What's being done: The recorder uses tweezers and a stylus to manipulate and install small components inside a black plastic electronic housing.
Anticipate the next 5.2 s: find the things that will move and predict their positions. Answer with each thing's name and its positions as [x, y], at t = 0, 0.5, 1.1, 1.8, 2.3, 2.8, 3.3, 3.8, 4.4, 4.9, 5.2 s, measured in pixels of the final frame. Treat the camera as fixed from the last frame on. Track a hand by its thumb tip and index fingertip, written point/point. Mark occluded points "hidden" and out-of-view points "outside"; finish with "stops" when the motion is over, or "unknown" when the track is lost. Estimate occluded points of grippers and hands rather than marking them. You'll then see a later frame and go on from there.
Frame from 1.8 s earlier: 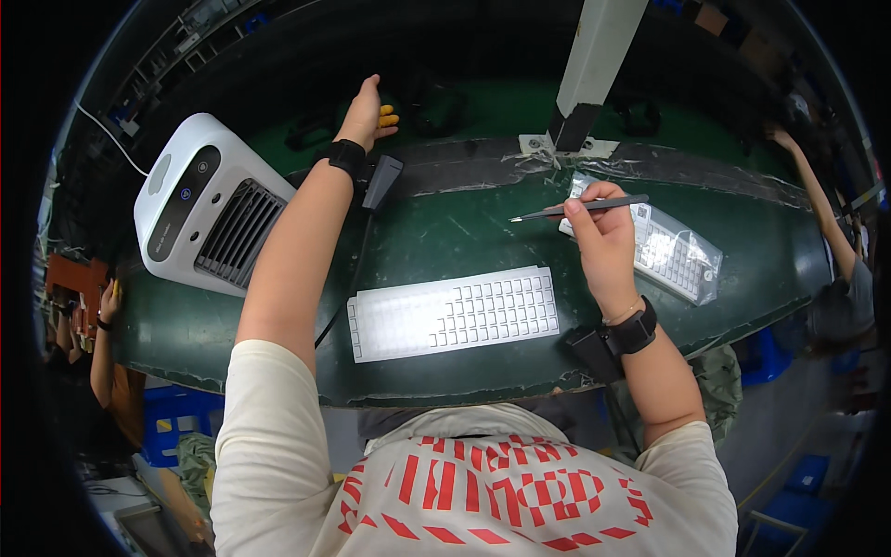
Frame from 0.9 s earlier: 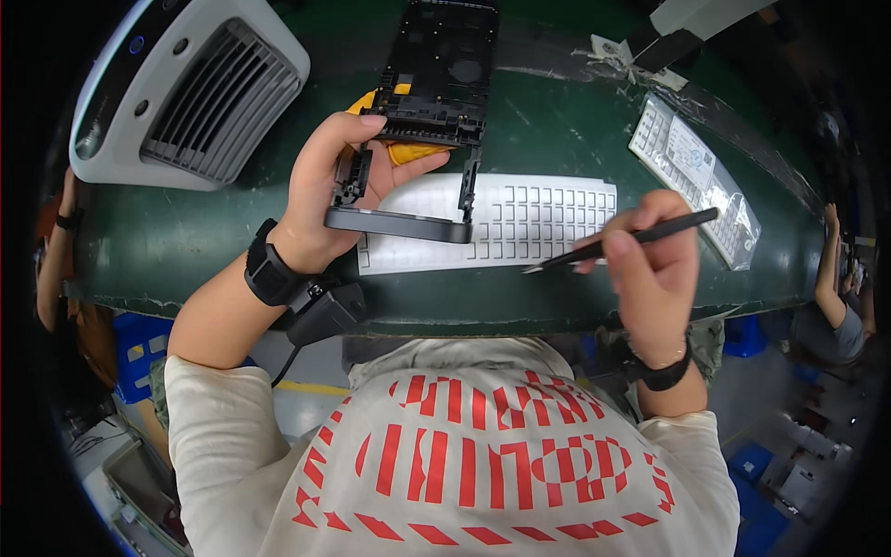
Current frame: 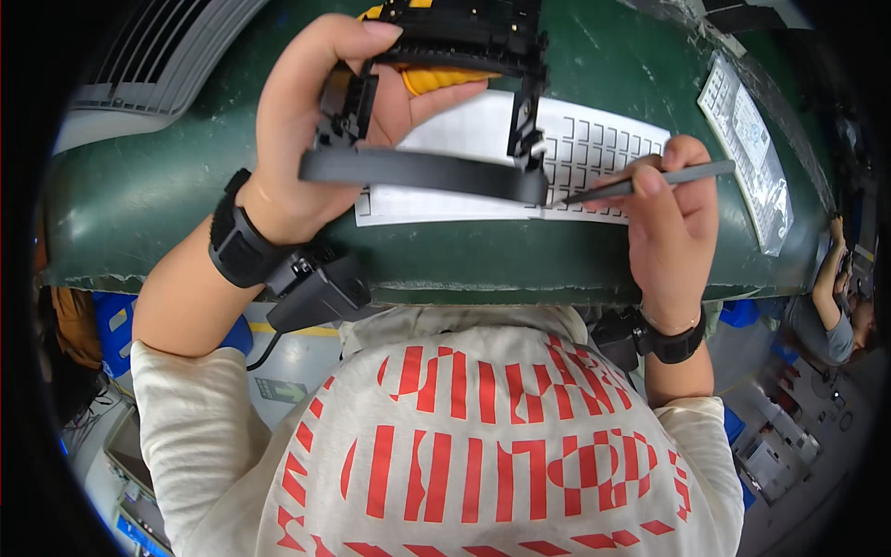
black tweezers: [640, 184] [688, 83] [648, 114] [647, 122] [644, 123] [640, 122] [629, 116] [744, 121] [686, 526] [757, 488] [791, 462]
black plastic housing: [445, 49] [534, 92] [554, 127] [554, 128] [555, 130] [550, 128] [537, 129] [531, 145] [614, 59] hidden hidden
left hand: [353, 25]/[448, 22] [481, 159]/[484, 33] [498, 255]/[519, 86] [499, 267]/[532, 86] [499, 272]/[530, 78] [500, 270]/[528, 72] [481, 165]/[510, 87] [454, 118]/[484, 90] [537, 73]/[560, 21] unknown
right hand: [648, 170]/[666, 156] [745, 79]/[722, 42] [660, 87]/[682, 66] [662, 101]/[685, 77] [659, 98]/[682, 77] [655, 97]/[677, 76] [640, 99]/[667, 82] [796, 143]/[791, 111] [678, 526]/[646, 538] [693, 549]/outside [721, 520]/[694, 529]

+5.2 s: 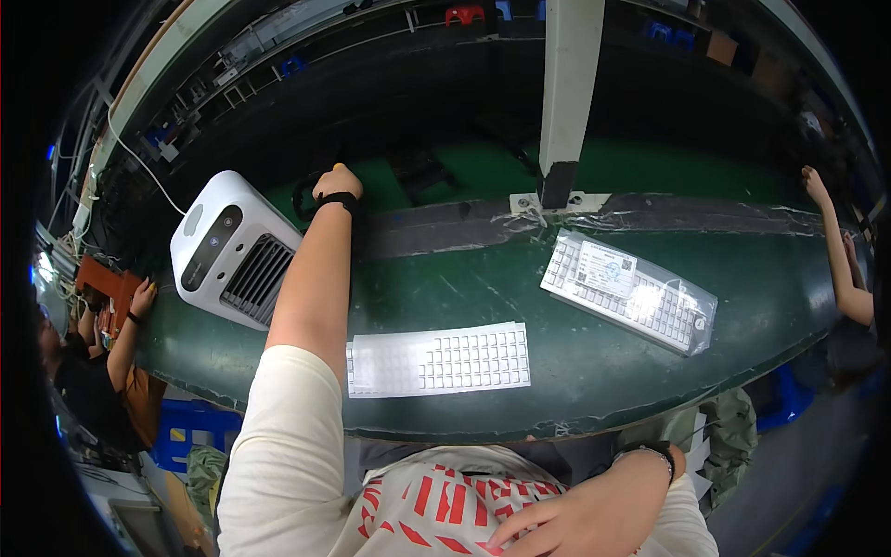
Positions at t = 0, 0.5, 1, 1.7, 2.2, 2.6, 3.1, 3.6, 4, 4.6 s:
black tweezers: [570, 498] [646, 448] [553, 333] [504, 417] [483, 349] [487, 328] [484, 329] [442, 319] [418, 327] [414, 326]
black plastic housing: [320, 181] [351, 110] [429, 305] [371, 344] [380, 352] [388, 354] [399, 360] [388, 349] [403, 349] [413, 352]
left hand: [347, 182]/[337, 170] [371, 124]/[351, 106] [412, 393]/[453, 332] [365, 320]/[378, 321] [366, 324]/[376, 328] [365, 332]/[378, 323] [372, 355]/[379, 325] [357, 363]/[378, 302] [381, 402]/[370, 303] unknown
right hand: outside [587, 446]/[558, 416] [505, 327]/[491, 303] [483, 413]/[479, 405] [464, 362]/[477, 348] [469, 332]/[487, 322] [467, 334]/[484, 325] [435, 307]/[454, 296] [407, 322]/[429, 305] [403, 319]/[427, 305]

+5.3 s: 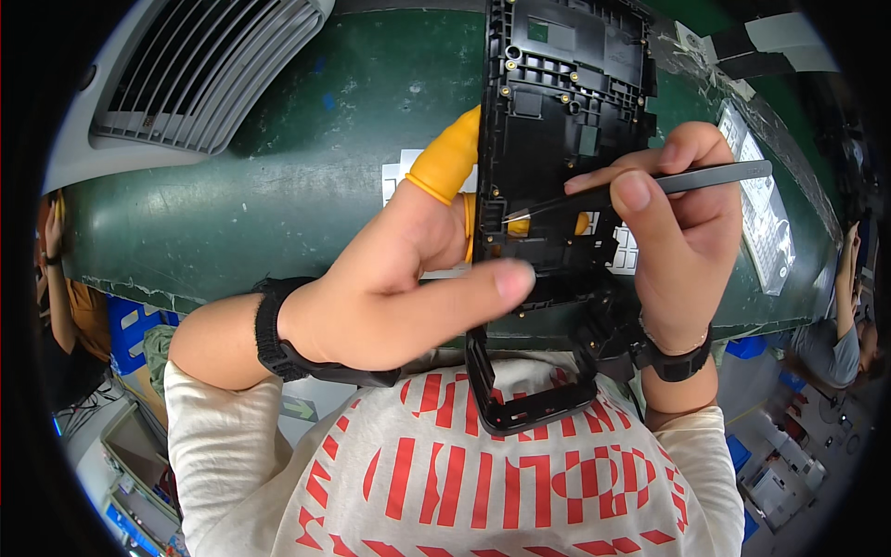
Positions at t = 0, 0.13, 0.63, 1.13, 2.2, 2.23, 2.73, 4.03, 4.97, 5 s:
black tweezers: [638, 189] [631, 178] [772, 187] [754, 165] [739, 151] [739, 151] [741, 146] [672, 171] [728, 175] [738, 171]
black plastic housing: [554, 212] [546, 201] [508, 181] outside outside outside outside hidden hidden hidden
black plastic housing: hidden hidden hidden hidden hidden hidden hidden [521, 128] [539, 166] [543, 162]
left hand: [518, 281]/[509, 98] [503, 220]/[508, 91] [514, 253]/[529, 100] outside [103, 86]/[120, 65] [101, 85]/[118, 64] unknown
right hand: [630, 172]/[661, 156] [616, 166]/[648, 146] [764, 178]/[779, 175] [746, 156]/[756, 153] [736, 142]/[744, 145] [736, 142]/[744, 145] [739, 137]/[745, 141] [645, 165]/[665, 154] [734, 161]/[731, 156] [748, 162]/[746, 156]

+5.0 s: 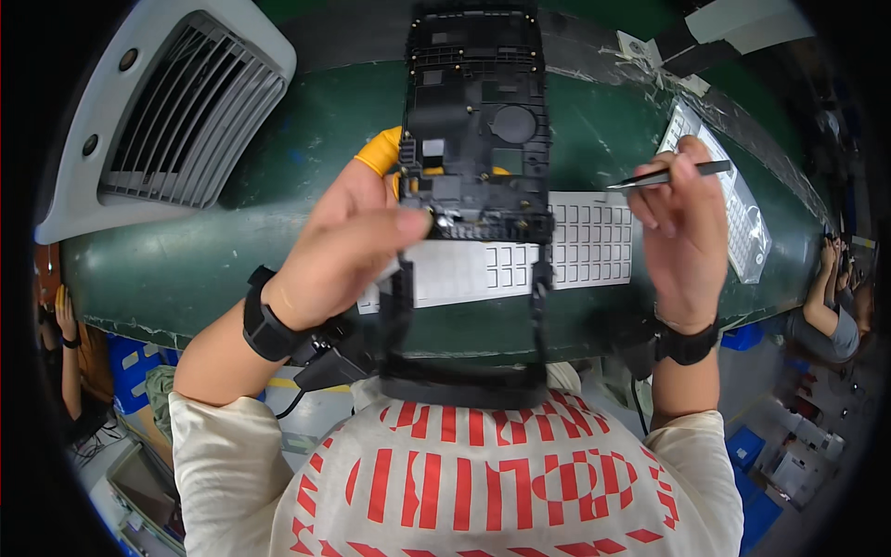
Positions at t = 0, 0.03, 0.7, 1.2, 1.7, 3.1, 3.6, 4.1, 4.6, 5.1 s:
black tweezers: [668, 175] [675, 170] [579, 192] [574, 193] hidden [709, 178] [711, 188] [716, 193] [756, 295] [657, 253]
black plastic housing: [473, 202] [478, 199] [521, 227] [519, 228] hidden [474, 85] outside outside outside hidden
black plastic housing: hidden hidden hidden hidden hidden outside outside outside [757, 50] [430, 175]
left hand: [420, 214]/[449, 132] [433, 233]/[445, 129] [470, 335]/[465, 156] [472, 336]/[462, 161] unknown
right hand: [671, 161]/[671, 157] [683, 159]/[684, 153] [569, 177]/[602, 156] [566, 176]/[594, 154] unknown

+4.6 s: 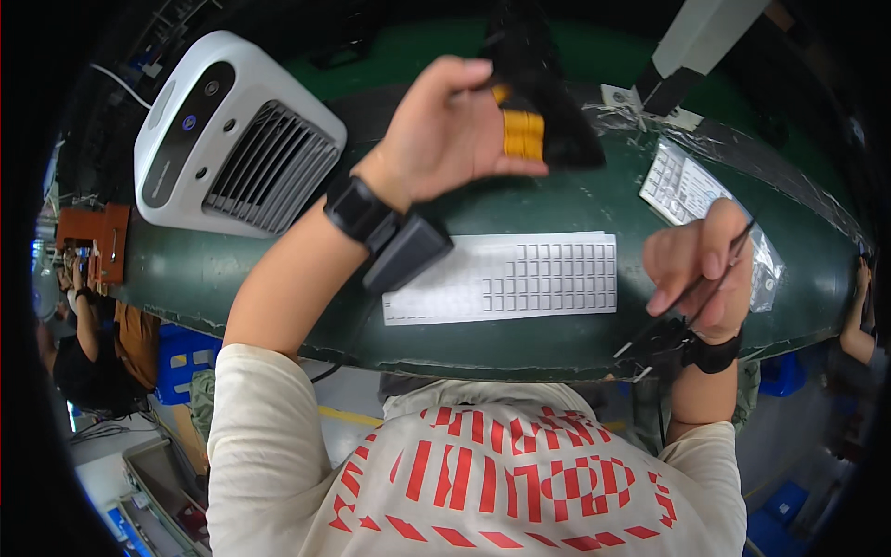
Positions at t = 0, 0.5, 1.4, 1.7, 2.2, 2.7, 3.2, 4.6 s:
black tweezers: [689, 292] [614, 275] [566, 267] [566, 267] [527, 215] [512, 228] [507, 227] [605, 236]
black plastic housing: [536, 91] [411, 220] [428, 230] [426, 222] [463, 261] [479, 258] hidden [453, 244]
left hand: [474, 55]/[549, 83] [382, 234]/[453, 216] [397, 237]/[458, 216] [388, 234]/[449, 205] [442, 292]/[456, 218] [445, 322]/[456, 216] unknown
right hand: [706, 327]/[714, 260] [594, 273]/[618, 258] [536, 271]/[561, 257] [558, 254]/[577, 244] [524, 194]/[547, 177] [502, 215]/[530, 200] [497, 215]/[525, 200] [582, 236]/[623, 210]

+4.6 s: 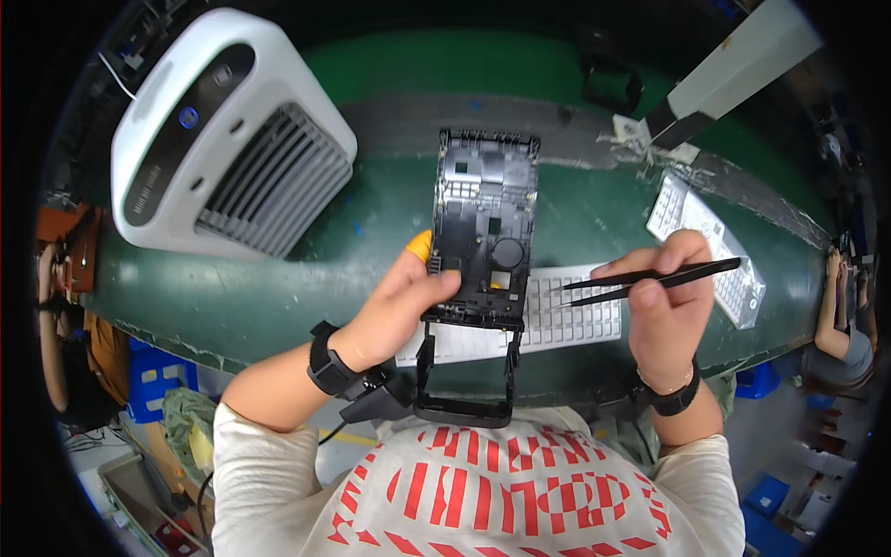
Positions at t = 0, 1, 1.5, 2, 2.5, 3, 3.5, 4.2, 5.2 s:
black tweezers: [651, 280] [677, 251] [658, 234] [626, 275] [605, 272] [622, 269] [568, 254] [559, 271] hidden
black plastic housing: [477, 272] [411, 52] [411, 52] [411, 52] hidden hidden hidden hidden hidden
black plastic housing: [613, 77] [572, 53] [589, 58] [559, 256] [480, 264] [475, 286] [492, 284] [496, 295] [497, 298]
left hand: [454, 279]/[472, 233] [554, 43]/[513, 11] [551, 20]/[574, 40] [401, 214]/[498, 206] [419, 247]/[492, 243] [419, 258]/[499, 245] [488, 335]/[489, 240] [491, 362]/[488, 240] [491, 366]/[489, 243]
right hand: [634, 280]/[666, 256] [657, 253]/[671, 238] [641, 233]/[650, 217] [596, 282]/[613, 263] [581, 273]/[598, 260] [627, 256]/[626, 245] [571, 244]/[584, 224] [556, 263]/[571, 243] unknown

